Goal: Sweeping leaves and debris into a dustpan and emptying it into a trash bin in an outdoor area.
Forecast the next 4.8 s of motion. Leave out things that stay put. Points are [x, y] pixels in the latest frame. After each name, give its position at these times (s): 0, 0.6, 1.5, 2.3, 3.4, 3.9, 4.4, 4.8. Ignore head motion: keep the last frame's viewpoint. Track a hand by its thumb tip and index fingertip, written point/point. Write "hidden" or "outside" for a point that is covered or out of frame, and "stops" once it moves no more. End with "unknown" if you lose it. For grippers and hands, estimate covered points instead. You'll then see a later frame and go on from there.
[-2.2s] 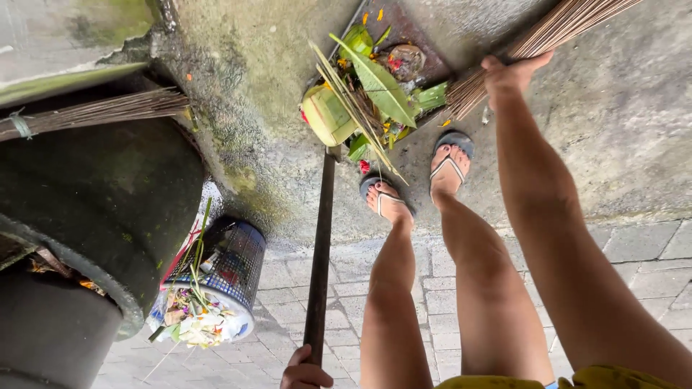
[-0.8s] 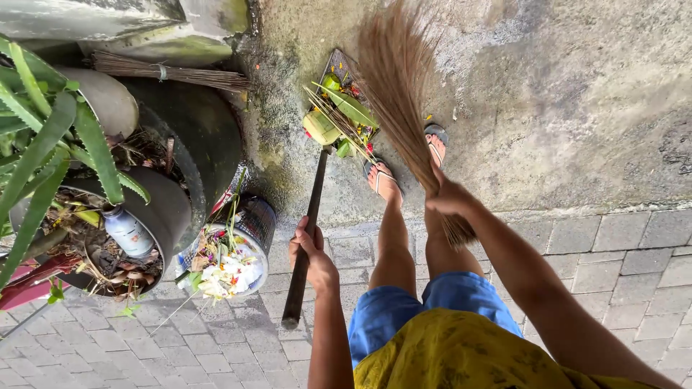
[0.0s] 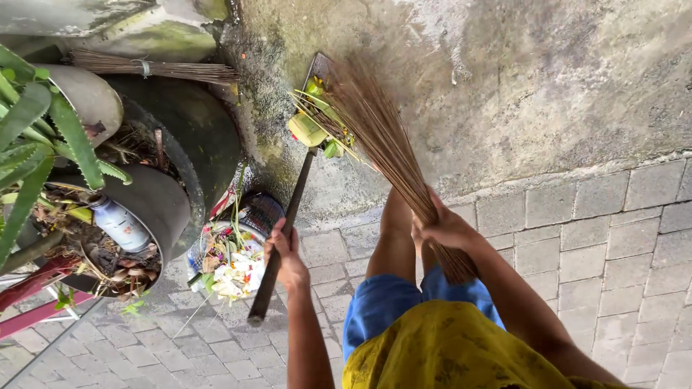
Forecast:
brown stick broom: [391, 151] [563, 151] [507, 214] [497, 236] [364, 159] [387, 125] [265, 79] [269, 60]
long-handled dustpan: [319, 119] [331, 176] [321, 221] [325, 223] [292, 177] [271, 180] [230, 167] [201, 160]
left hand: [275, 231]/[285, 235] [258, 295]/[267, 289] [266, 302]/[275, 308] [276, 289]/[282, 299] [275, 290]/[283, 285] [272, 311]/[283, 306] [238, 290]/[249, 286] [217, 246]/[231, 247]
right hand: [413, 238]/[426, 187] [528, 201]/[567, 174] [481, 270]/[502, 250] [460, 270]/[488, 248] [413, 230]/[402, 180] [416, 191]/[423, 175] [297, 104]/[261, 67] [309, 98]/[266, 48]

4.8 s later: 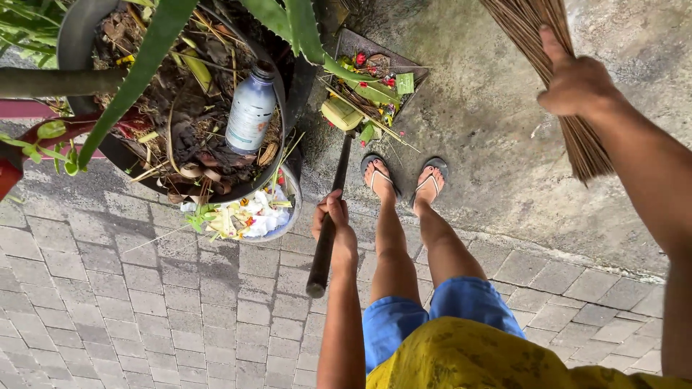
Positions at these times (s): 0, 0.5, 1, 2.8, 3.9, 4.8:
brown stick broom: [541, 43] [525, 3] [631, 88] hidden [551, 175] [524, 260]
long-handled dustpan: [365, 94] [379, 96] [442, 117] [536, 101] [478, 169] [444, 222]
left hand: [327, 198]/[340, 205] [331, 185]/[342, 183] [367, 217]/[384, 215] [427, 179]/[438, 183] [394, 248]/[402, 255] [374, 309]/[383, 309]
right hand: [558, 107]/[544, 29] [547, 117]/[532, 55] [629, 172]/[625, 105] unknown

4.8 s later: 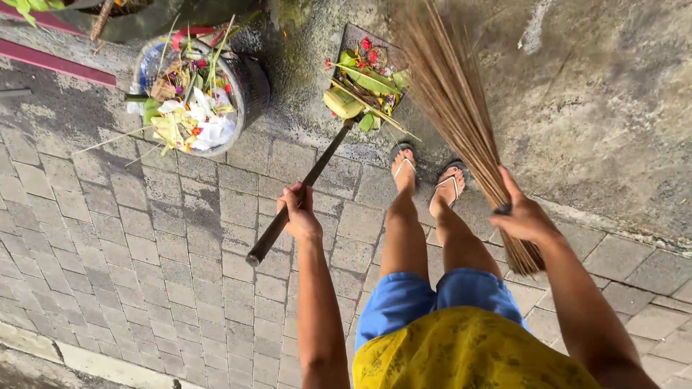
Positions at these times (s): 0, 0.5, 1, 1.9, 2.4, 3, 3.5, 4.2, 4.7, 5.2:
brown stick broom: [463, 130] [395, 111] [284, 121] [286, 194] [325, 195] [345, 208] [316, 192] [335, 191] outside [479, 106]
long-handled dustpan: [365, 86] [281, 126] [235, 147] [235, 148] [254, 181] [251, 190] [238, 175] [224, 149] [272, 58] [300, 56]
left hand: [284, 189]/[297, 192] [218, 231]/[228, 236] [188, 219]/[196, 226] [185, 217]/[189, 228] [189, 221]/[192, 230] [192, 198]/[193, 211] [193, 191]/[197, 206] [160, 213]/[168, 222] [205, 165]/[216, 170] [206, 145]/[213, 154]
right hand: [495, 222]/[503, 164] [409, 198]/[420, 140] [331, 175]/[311, 145] [289, 273]/[306, 231] [297, 254]/[327, 225] [318, 263]/[342, 235] [299, 262]/[318, 230] [316, 276]/[350, 228] [372, 51]/[416, 5] [433, 197]/[483, 159]

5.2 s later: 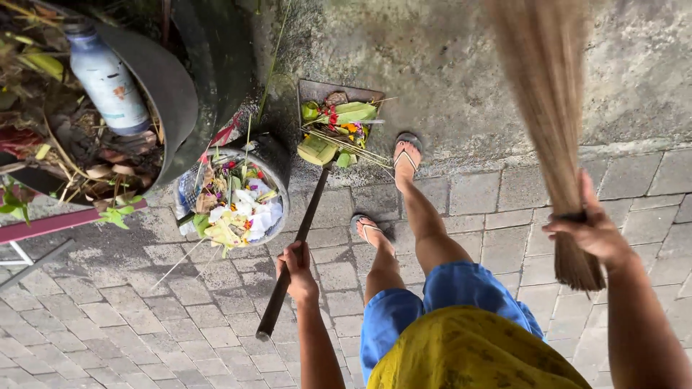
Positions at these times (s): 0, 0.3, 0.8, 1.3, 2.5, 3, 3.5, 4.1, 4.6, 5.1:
brown stick broom: [551, 119] [536, 100] [517, 228] [413, 233] outside outside outside outside outside outside
long-handled dustpan: [335, 128] [350, 132] [354, 160] [370, 216] [623, 277] outside outside outside outside outside
left hand: [284, 245]/[293, 251] [287, 240]/[295, 248] [278, 271]/[286, 274] [292, 286]/[298, 292] [565, 284]/[560, 295] outside outside outside outside outside
right hand: [541, 223]/[575, 166] [488, 171]/[519, 140] [491, 310]/[522, 269] [402, 294]/[416, 254] outside outside outside outside outside outside

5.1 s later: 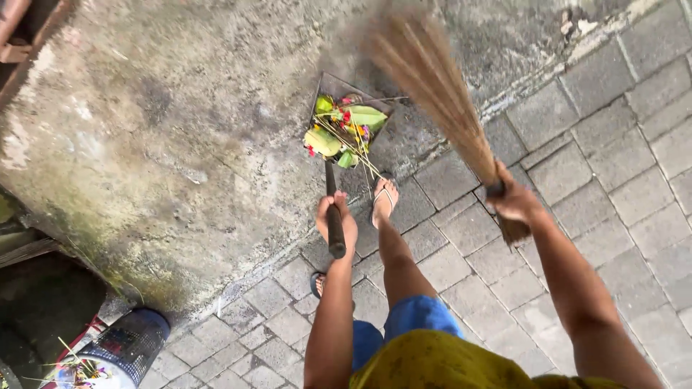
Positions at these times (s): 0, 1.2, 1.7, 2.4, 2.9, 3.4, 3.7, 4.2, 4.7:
brown stick broom: [449, 113] [497, 164] [380, 154] [305, 323] [213, 384] [170, 378] outside outside outside
long-handled dustpan: [346, 126] [353, 121] [322, 144] outside outside outside outside outside outside
left hand: [338, 194]/[337, 204] [323, 205]/[330, 216] [295, 237]/[304, 248] outside outside outside outside outside outside
right hand: [482, 203]/[496, 167] [510, 261]/[526, 217] [412, 234]/[418, 190] [333, 372]/[336, 343] outside/[240, 379] outside/[180, 365] outside outside outside

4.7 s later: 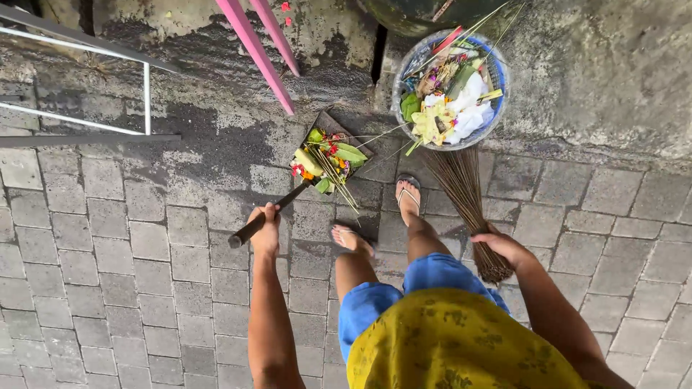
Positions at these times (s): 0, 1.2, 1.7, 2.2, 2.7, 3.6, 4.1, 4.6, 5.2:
brown stick broom: [468, 205] [483, 252] [430, 243] [376, 205] [253, 264] [121, 96] [175, 5] [145, 3] [152, 53]
long-handled dustpan: [328, 159] [312, 162] [321, 161] [293, 159] [222, 154] [108, 93] [103, 25] [96, 16] [101, 29]
left hand: [271, 203]/[276, 212] [247, 172]/[243, 182] [249, 168]/[244, 180] [255, 167]/[255, 174] [167, 193]/[170, 205] [45, 148]/[49, 160] [35, 64]/[34, 76] [59, 44]/[52, 50] [74, 46]/[75, 56]
right hand: [464, 240]/[480, 224] [443, 294]/[474, 282] [417, 309]/[439, 284] [346, 256]/[372, 241] [223, 343]/[260, 309] [115, 166]/[154, 136] [165, 54]/[183, 42] [121, 50]/[152, 41] [136, 113]/[158, 89]

